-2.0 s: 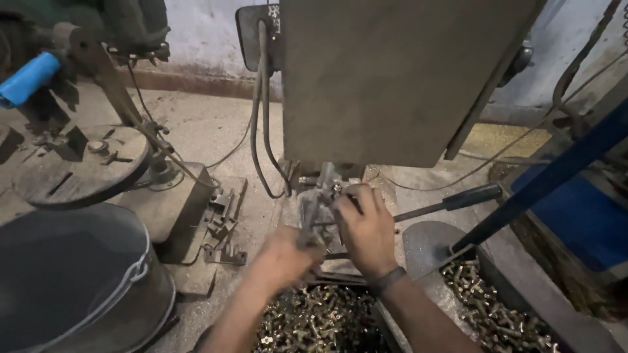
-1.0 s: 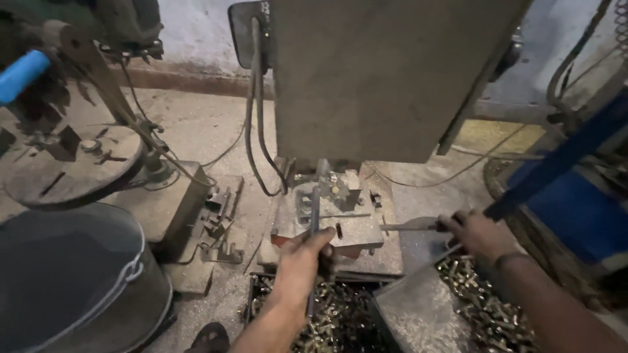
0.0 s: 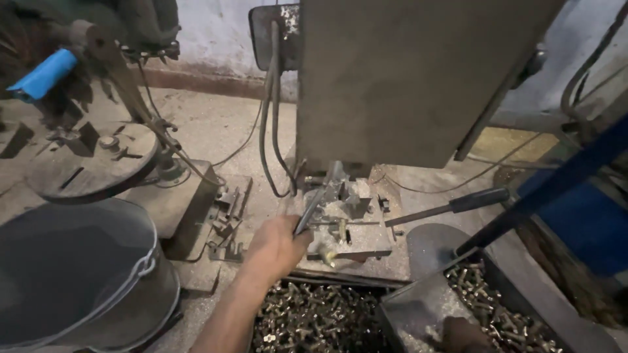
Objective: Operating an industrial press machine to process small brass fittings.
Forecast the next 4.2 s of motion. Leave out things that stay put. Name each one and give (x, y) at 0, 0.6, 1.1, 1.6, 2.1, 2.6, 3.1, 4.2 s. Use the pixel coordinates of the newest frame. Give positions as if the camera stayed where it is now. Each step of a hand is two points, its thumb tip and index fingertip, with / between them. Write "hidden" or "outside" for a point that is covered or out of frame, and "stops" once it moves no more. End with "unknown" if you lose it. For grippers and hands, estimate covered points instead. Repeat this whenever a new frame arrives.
steel clamp lever rod: (299, 228) (304, 231) (327, 248) (325, 241) (326, 242) (303, 229) (310, 232) (321, 245)
press lever with black grip: (449, 207) (449, 207) (439, 212) (448, 227) (454, 222) (453, 206) (453, 206) (446, 206)
left hand: (310, 236)/(301, 235) (314, 237)/(305, 238) (344, 238)/(346, 253) (341, 237)/(341, 251) (341, 238)/(344, 254) (313, 234)/(302, 236) (333, 228)/(329, 219) (340, 238)/(341, 253)
right hand: outside/(441, 352) (352, 225)/(351, 215) (430, 196)/(445, 178) (458, 231)/(455, 215) (502, 211)/(501, 218) (447, 340)/(452, 330) (411, 328)/(411, 323) (457, 199)/(473, 182)

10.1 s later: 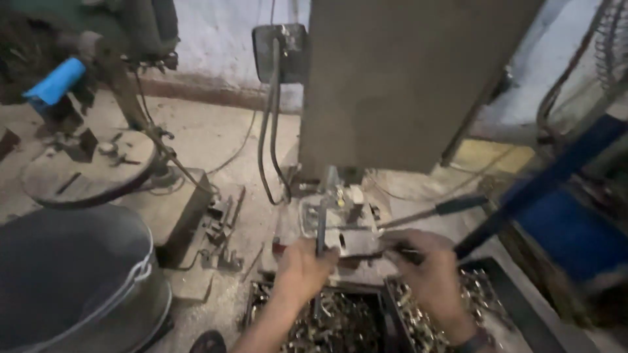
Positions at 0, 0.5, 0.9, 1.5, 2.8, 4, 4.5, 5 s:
steel clamp lever rod: (320, 250) (297, 242) (296, 239) (319, 251) (293, 245) (321, 254) (320, 252) (315, 257)
press lever with black grip: (436, 210) (436, 210) (436, 210) (437, 232) (441, 221) (439, 228) (437, 245) (439, 221)
small brass fitting: hidden (362, 239) (328, 205) (338, 206) (338, 206) hidden hidden hidden
left hand: (332, 249)/(318, 251) (309, 249)/(299, 247) (304, 249)/(294, 246) (335, 247)/(333, 265) (307, 250)/(292, 247) (336, 248)/(335, 264) (336, 252)/(332, 265) (328, 258)/(319, 267)
right hand: (389, 255)/(393, 239) (361, 264)/(360, 250) (340, 227)/(346, 222) (458, 223)/(467, 212) (413, 295)/(415, 297) (467, 211)/(481, 203) (460, 236)/(463, 231) (430, 286)/(427, 276)

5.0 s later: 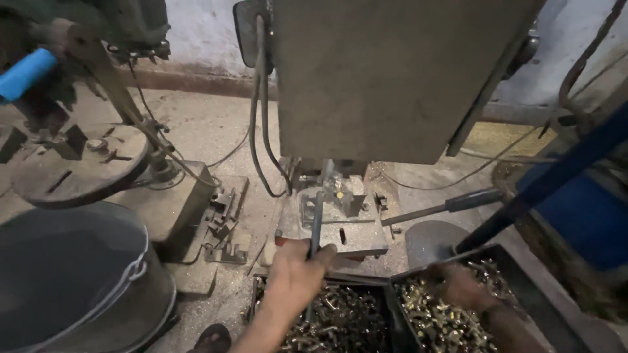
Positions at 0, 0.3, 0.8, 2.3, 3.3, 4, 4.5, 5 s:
steel clamp lever rod: (314, 247) (287, 233) (294, 234) (319, 243) (299, 237) (322, 246) (321, 248) (317, 247)
press lever with black grip: (446, 207) (446, 207) (446, 207) (446, 229) (449, 204) (451, 213) (450, 231) (450, 206)
small brass fitting: hidden hidden hidden hidden (362, 219) (344, 189) stops
left hand: (328, 248)/(319, 258) (300, 239)/(290, 241) (306, 239)/(295, 241) (336, 245)/(338, 258) (312, 248)/(293, 253) (342, 248)/(342, 263) (340, 248)/(340, 260) (330, 251)/(316, 258)
right hand: (440, 272)/(437, 262) (418, 310)/(415, 287) (417, 292)/(423, 284) (473, 218)/(475, 215) (366, 238)/(365, 230) (479, 193)/(487, 183) (475, 220)/(476, 217) (436, 273)/(435, 279)

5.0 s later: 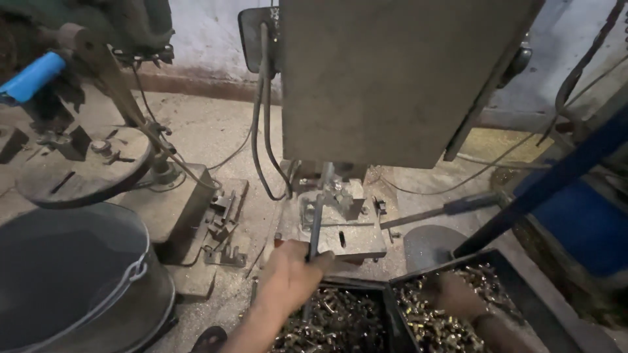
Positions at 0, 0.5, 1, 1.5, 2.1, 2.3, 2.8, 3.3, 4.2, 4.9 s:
steel clamp lever rod: (313, 249) (291, 237) (293, 239) (310, 248) (315, 246) (312, 247) (287, 236) (285, 236) (314, 247) (310, 250)
press lever with black grip: (444, 210) (444, 210) (444, 210) (440, 220) (445, 227) (443, 211) (443, 211) (443, 211) (443, 230) (440, 210)
small brass fitting: hidden (420, 255) (332, 193) (335, 193) (335, 193) (335, 193) (335, 193) hidden hidden hidden
left hand: (326, 252)/(312, 260) (302, 245)/(291, 246) (310, 258)/(296, 259) (328, 248)/(329, 261) (332, 248)/(333, 262) (330, 253)/(327, 266) (297, 245)/(285, 244) (293, 246)/(283, 254) (331, 251)/(333, 262) (321, 256)/(306, 265)
right hand: (431, 276)/(430, 282) (413, 266)/(414, 258) (330, 209)/(335, 203) (468, 206)/(477, 198) (485, 212)/(489, 212) (473, 237)/(470, 242) (429, 306)/(429, 293) (331, 216)/(339, 204) (461, 221)/(462, 216) (444, 276)/(442, 275)

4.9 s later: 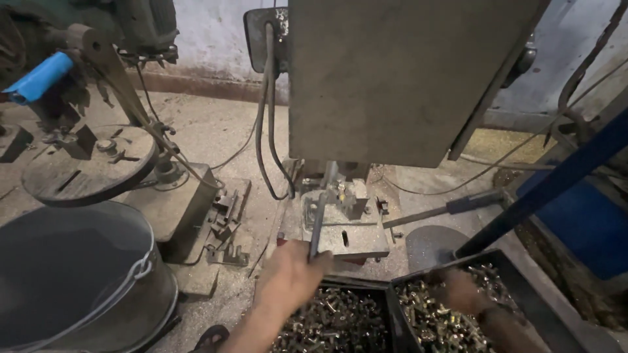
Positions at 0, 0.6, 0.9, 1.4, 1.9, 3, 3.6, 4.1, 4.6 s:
steel clamp lever rod: (314, 248) (290, 239) (288, 235) (318, 246) (319, 245) (294, 238) (304, 243) (318, 251) (319, 244)
press lever with black grip: (446, 209) (446, 209) (446, 209) (445, 220) (444, 234) (445, 207) (445, 207) (445, 207) (442, 226)
small brass fitting: hidden (393, 267) (337, 195) (328, 241) (328, 241) (328, 241) (328, 241) (328, 241) hidden
small brass fitting: hidden hidden hidden hidden hidden (373, 243) (347, 208) (341, 192) (341, 192)
left hand: (325, 253)/(310, 262) (300, 247)/(291, 250) (300, 247)/(284, 248) (337, 250)/(339, 263) (336, 249)/(336, 259) (304, 244)/(291, 248) (316, 261)/(297, 266) (345, 266)/(338, 277) (335, 242)/(334, 258)
right hand: (445, 276)/(443, 274) (397, 269)/(396, 264) (336, 212)/(340, 203) (465, 200)/(476, 192) (466, 224)/(468, 220) (374, 263)/(378, 260) (341, 223)/(355, 215) (373, 202)/(385, 197) (462, 220)/(462, 211)

